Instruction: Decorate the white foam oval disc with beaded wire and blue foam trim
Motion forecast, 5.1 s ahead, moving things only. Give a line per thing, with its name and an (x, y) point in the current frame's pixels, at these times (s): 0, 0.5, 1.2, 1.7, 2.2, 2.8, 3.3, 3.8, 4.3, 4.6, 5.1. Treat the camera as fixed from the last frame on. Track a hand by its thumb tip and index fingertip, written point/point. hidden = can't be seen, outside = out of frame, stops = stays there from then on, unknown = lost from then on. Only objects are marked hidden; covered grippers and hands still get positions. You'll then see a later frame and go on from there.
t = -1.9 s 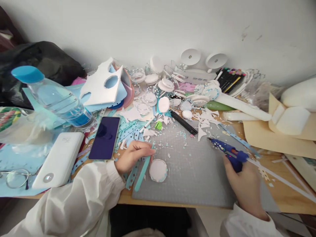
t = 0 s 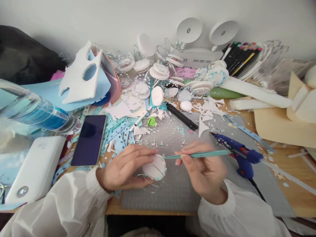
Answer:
white foam disc with wire and blue trim: (155, 167) (154, 167) (155, 168) (154, 168) (155, 169) (155, 170) (153, 171) (153, 172) (152, 173) (151, 172) (150, 174)
teal tweezers: (198, 155) (195, 160) (188, 148) (199, 166) (183, 147) (180, 147) (187, 154) (178, 147) (176, 146) (178, 147) (194, 132)
left hand: (153, 180)/(155, 161) (154, 179)/(156, 163) (153, 181)/(154, 163) (154, 179)/(153, 165) (153, 178)/(152, 166) (154, 180)/(153, 167) (154, 184)/(153, 165) (154, 185)/(152, 168) (155, 187)/(152, 165) (154, 186)/(153, 163) (149, 186)/(148, 169)
right hand: (184, 154)/(184, 155) (179, 158)/(178, 158) (181, 148)/(181, 149) (180, 162)/(180, 160) (176, 149)/(175, 149) (174, 146)/(173, 149) (175, 155)/(173, 154) (172, 147)/(173, 149) (170, 146)/(171, 148) (170, 149)/(172, 149) (191, 129)/(190, 130)

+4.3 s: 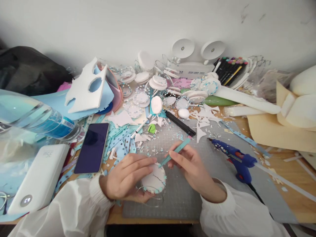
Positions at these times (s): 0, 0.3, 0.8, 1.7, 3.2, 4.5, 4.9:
teal tweezers: (176, 151) (178, 152) (192, 138) (178, 158) (171, 166) (169, 165) (167, 163)
left hand: (157, 193)/(154, 170) (156, 192)/(155, 168) (152, 191)/(151, 174) (149, 170)/(153, 161) (148, 173)/(146, 172) (147, 173)/(145, 173) (146, 171)/(142, 171)
right hand: (171, 152)/(171, 154) (170, 155)/(172, 155) (189, 135)/(188, 137) (173, 162)/(177, 159) (165, 175)/(168, 172) (163, 173)/(168, 167) (163, 171)/(168, 166)

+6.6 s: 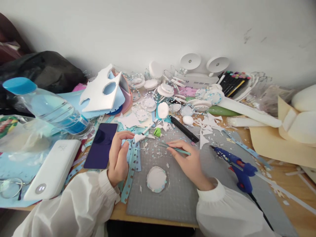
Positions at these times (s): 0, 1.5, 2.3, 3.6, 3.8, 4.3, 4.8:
teal tweezers: (175, 149) (174, 148) (174, 153) (193, 164) (167, 178) (151, 184) (141, 175)
left hand: (126, 142)/(134, 140) (141, 149)/(146, 149) (154, 155)/(153, 158) (152, 154)/(153, 163) (151, 157)/(144, 170) (151, 160)/(139, 170) (149, 160)/(137, 168)
right hand: (170, 147)/(169, 148) (169, 146)/(171, 148) (174, 151)/(174, 153) (178, 155)/(177, 157) (163, 169)/(156, 169) (152, 179)/(143, 175) (235, 188)/(246, 185)

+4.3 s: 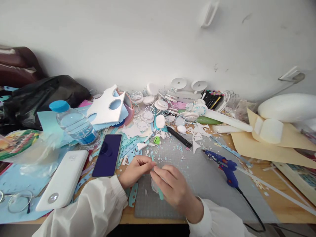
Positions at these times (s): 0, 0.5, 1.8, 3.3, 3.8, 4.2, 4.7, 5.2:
white foam disc with wire and blue trim: (156, 185) (156, 185) (156, 185) (156, 185) (156, 185) (156, 185) (156, 185) (161, 175)
teal tweezers: (158, 182) (147, 177) (150, 179) (150, 181) (151, 178) (153, 177) (163, 168) (190, 149)
blue hot glue gun: (223, 164) (223, 164) (186, 156) (197, 154) (225, 164) stops
left hand: (156, 162)/(145, 173) (154, 164)/(143, 172) (157, 170)/(143, 171) (157, 171)/(143, 172) (156, 165)/(143, 171) (155, 161)/(144, 170) (155, 155)/(147, 168) (163, 188)/(166, 165)
right hand: (159, 177)/(151, 174) (226, 184)/(235, 181) (182, 162)/(189, 171) (190, 158)/(197, 167) (222, 173)/(228, 172) (195, 191)/(189, 180) (162, 167)/(157, 166) (187, 148)/(189, 149)

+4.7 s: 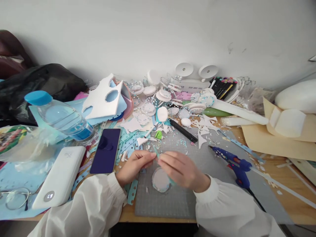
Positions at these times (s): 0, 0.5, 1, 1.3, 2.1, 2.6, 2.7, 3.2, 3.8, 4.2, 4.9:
white foam disc with wire and blue trim: (161, 180) (163, 172) (166, 169) (167, 169) (167, 169) (168, 170) (168, 170) (166, 173) (162, 174) (163, 175) (165, 188)
teal tweezers: (164, 167) (196, 146) (199, 154) (198, 155) (193, 153) (189, 151) (188, 151) (193, 141) (191, 144) (188, 145) (183, 151)
left hand: (155, 153)/(147, 166) (165, 187)/(168, 162) (162, 182)/(166, 164) (163, 183)/(165, 166) (163, 181)/(164, 168) (164, 182)/(165, 170) (164, 182)/(165, 170) (166, 185)/(166, 163) (166, 190)/(162, 159) (169, 199)/(163, 159) (169, 204)/(174, 169)
right hand: (164, 165)/(158, 165) (192, 145)/(194, 146) (193, 155)/(196, 154) (192, 156)/(194, 155) (188, 155)/(190, 153) (185, 151)/(186, 152) (185, 150)/(186, 152) (191, 139)/(192, 141) (184, 143)/(191, 146) (182, 144)/(188, 146) (178, 150)/(181, 153)

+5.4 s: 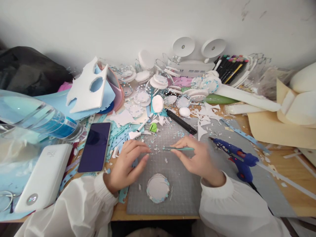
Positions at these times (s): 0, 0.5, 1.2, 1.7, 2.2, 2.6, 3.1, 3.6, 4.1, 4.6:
teal tweezers: (179, 149) (182, 147) (183, 147) (171, 151) (172, 152) (174, 150) (174, 154) (173, 152) (170, 154) (169, 159)
left hand: (146, 155)/(152, 154) (146, 155)/(152, 153) (146, 155)/(151, 153) (150, 158)/(154, 154) (144, 146)/(145, 152) (152, 154)/(151, 156) (154, 157)/(152, 159) (155, 161)/(153, 163) (156, 163)/(154, 165) (155, 169)/(153, 171)
right hand: (173, 149)/(176, 151) (176, 147)/(178, 149) (175, 147)/(181, 148) (170, 150)/(175, 151) (170, 153)/(176, 152) (172, 151)/(178, 150) (170, 154)/(177, 155) (170, 150)/(176, 153) (170, 152)/(175, 153) (170, 156)/(176, 156)

